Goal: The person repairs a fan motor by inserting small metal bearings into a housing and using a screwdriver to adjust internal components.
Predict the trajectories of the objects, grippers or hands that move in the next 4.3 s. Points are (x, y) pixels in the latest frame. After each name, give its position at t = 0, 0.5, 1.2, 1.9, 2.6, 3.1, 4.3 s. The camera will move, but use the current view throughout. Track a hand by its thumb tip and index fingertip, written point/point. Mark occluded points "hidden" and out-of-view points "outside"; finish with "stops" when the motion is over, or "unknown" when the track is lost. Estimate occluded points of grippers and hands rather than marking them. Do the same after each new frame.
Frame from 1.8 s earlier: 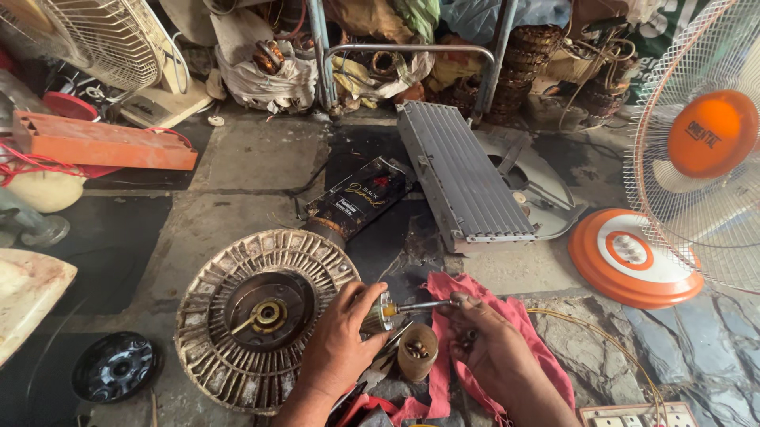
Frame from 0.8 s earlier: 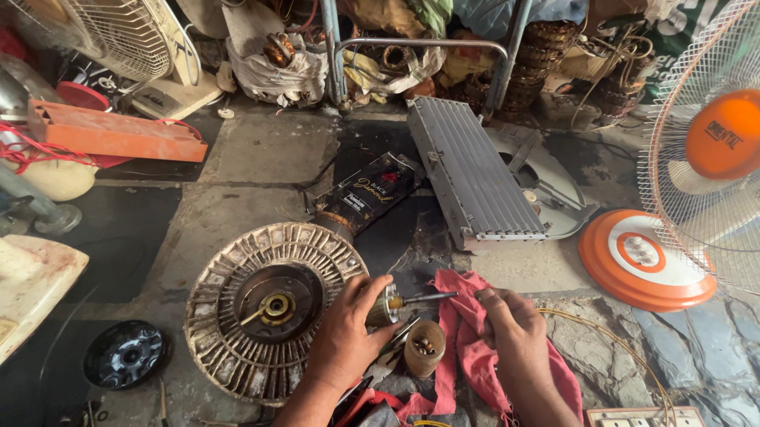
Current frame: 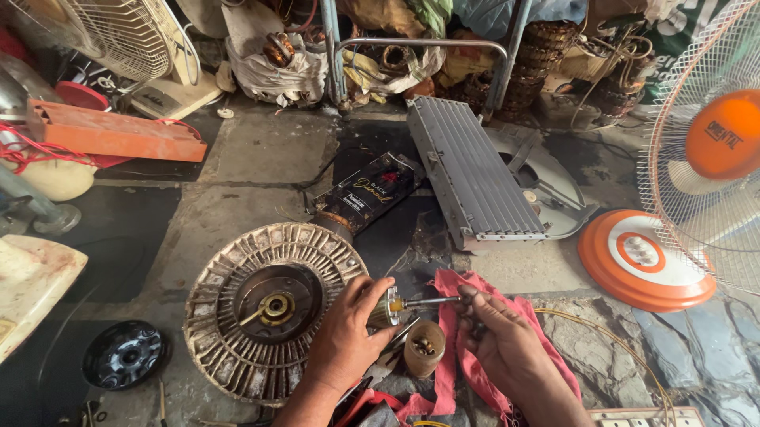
small metal bushing: (464, 298) (449, 310) (453, 309) (471, 297) (465, 305) (449, 311) (469, 304)
right hand: (484, 301)/(465, 295) (456, 314)/(449, 305) (456, 317)/(449, 312) (484, 304)/(465, 301) (467, 311)/(458, 301) (453, 312)/(451, 312) (480, 306)/(465, 300)

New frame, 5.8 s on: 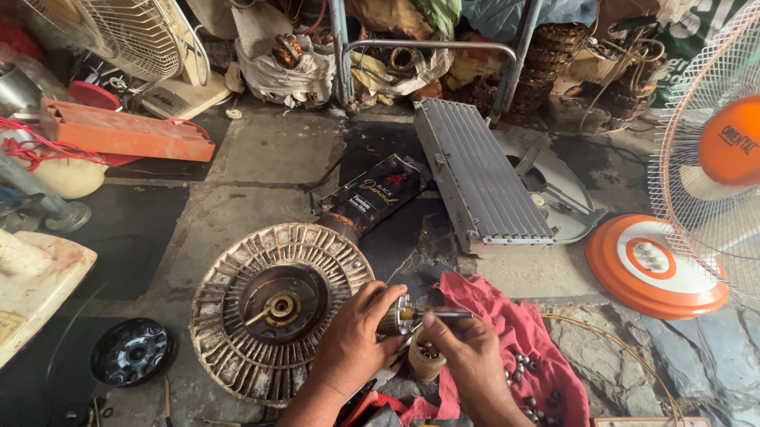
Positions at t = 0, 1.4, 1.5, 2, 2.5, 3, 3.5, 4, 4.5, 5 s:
small metal bushing: hidden hidden hidden hidden hidden (565, 334) (494, 302) (473, 309) (449, 306) (459, 305)
right hand: (433, 319)/(429, 317) (515, 366)/(520, 352) (509, 367)/(514, 350) (513, 371)/(516, 352) (524, 366)/(522, 354) (565, 325)/(557, 320) (511, 306)/(492, 293) (475, 318)/(465, 307) (450, 316)/(440, 310) (490, 300)/(480, 304)

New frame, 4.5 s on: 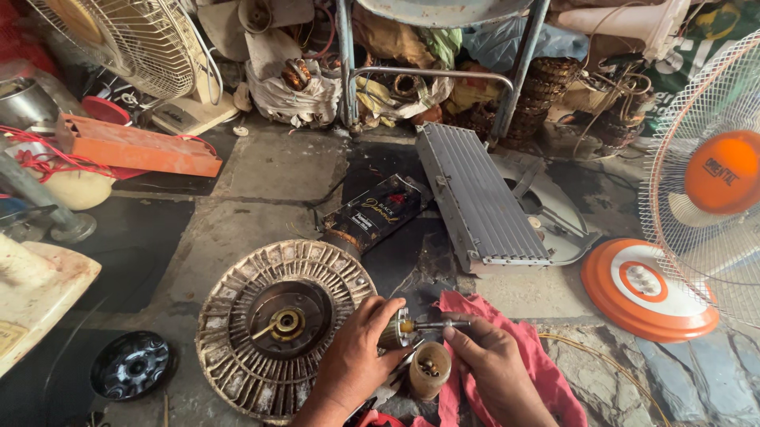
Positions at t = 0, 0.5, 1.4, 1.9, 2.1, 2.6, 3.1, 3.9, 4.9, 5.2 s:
small metal bushing: (449, 324) (458, 323) (474, 321) (471, 323) (468, 324) hidden hidden (465, 325) (486, 321) hidden
right hand: (450, 333)/(440, 327) (489, 319)/(478, 322) (484, 322)/(475, 318) (475, 332)/(472, 321) (469, 333)/(466, 321) (494, 325)/(487, 320) (513, 329)/(499, 322) (468, 334)/(463, 319) (486, 326)/(481, 321) (505, 329)/(501, 316)

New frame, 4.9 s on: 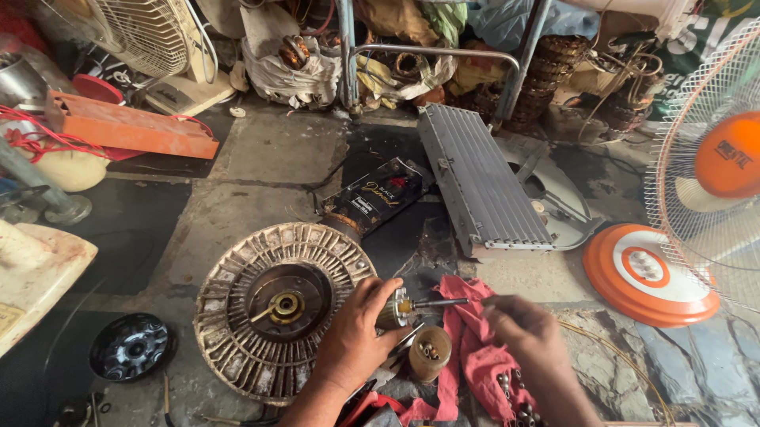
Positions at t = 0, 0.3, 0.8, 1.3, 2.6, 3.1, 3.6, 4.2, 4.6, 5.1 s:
small metal bushing: hidden hidden hidden hidden (569, 384) (478, 307) (472, 311) (466, 307) (471, 308) (477, 308)
right hand: (487, 309)/(482, 304) (506, 312)/(502, 299) (534, 426)/(522, 402) outside/(534, 404) (568, 386)/(564, 385) (482, 312)/(477, 306) (470, 319)/(471, 309) (477, 308)/(475, 310) (482, 313)/(469, 319) (485, 311)/(474, 300)

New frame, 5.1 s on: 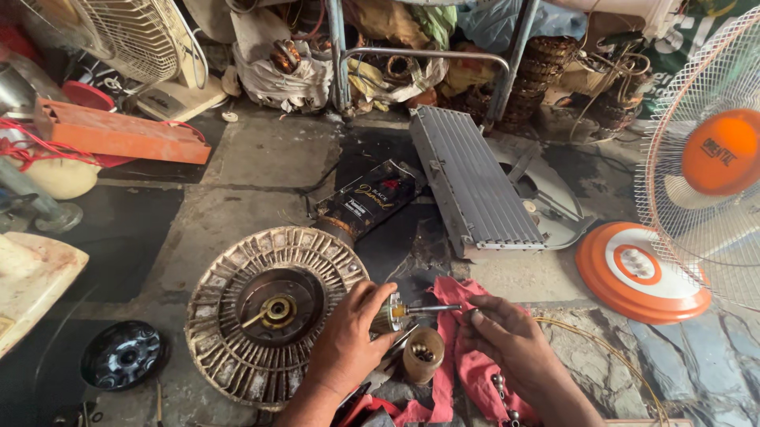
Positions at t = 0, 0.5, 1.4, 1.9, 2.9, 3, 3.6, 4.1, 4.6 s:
pink cloth: (481, 352) (481, 352) (481, 352) (481, 352) (481, 352) (481, 352) (481, 352) (505, 360) (515, 361)
right hand: (479, 314)/(468, 303) (473, 317)/(469, 306) (479, 311)/(475, 305) (534, 339)/(541, 329) (476, 341)/(482, 328) (512, 350)/(517, 338) outside outside outside/(577, 421)

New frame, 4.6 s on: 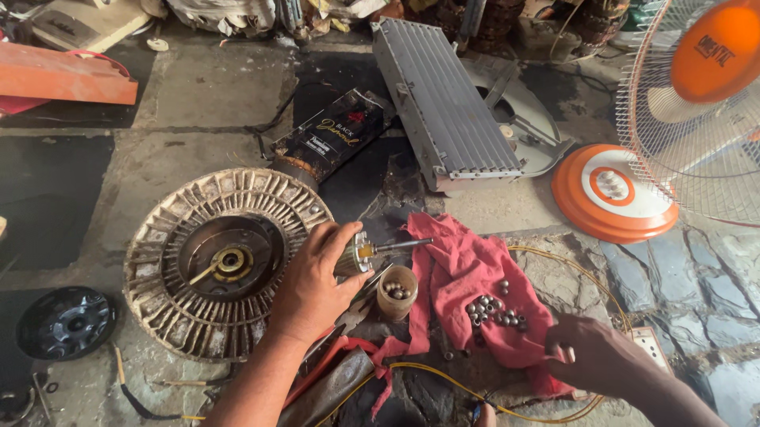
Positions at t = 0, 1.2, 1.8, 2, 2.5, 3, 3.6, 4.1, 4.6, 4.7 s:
pink cloth: (481, 294) (451, 284) stops
right hand: (543, 349)/(540, 337) (462, 302)/(452, 297) (438, 256)/(434, 245) (428, 259)/(428, 251) (433, 254)/(430, 251) (451, 264)/(439, 251) (448, 250)/(442, 239) (422, 262)/(422, 245) (448, 242)/(443, 240) (418, 272)/(423, 264)

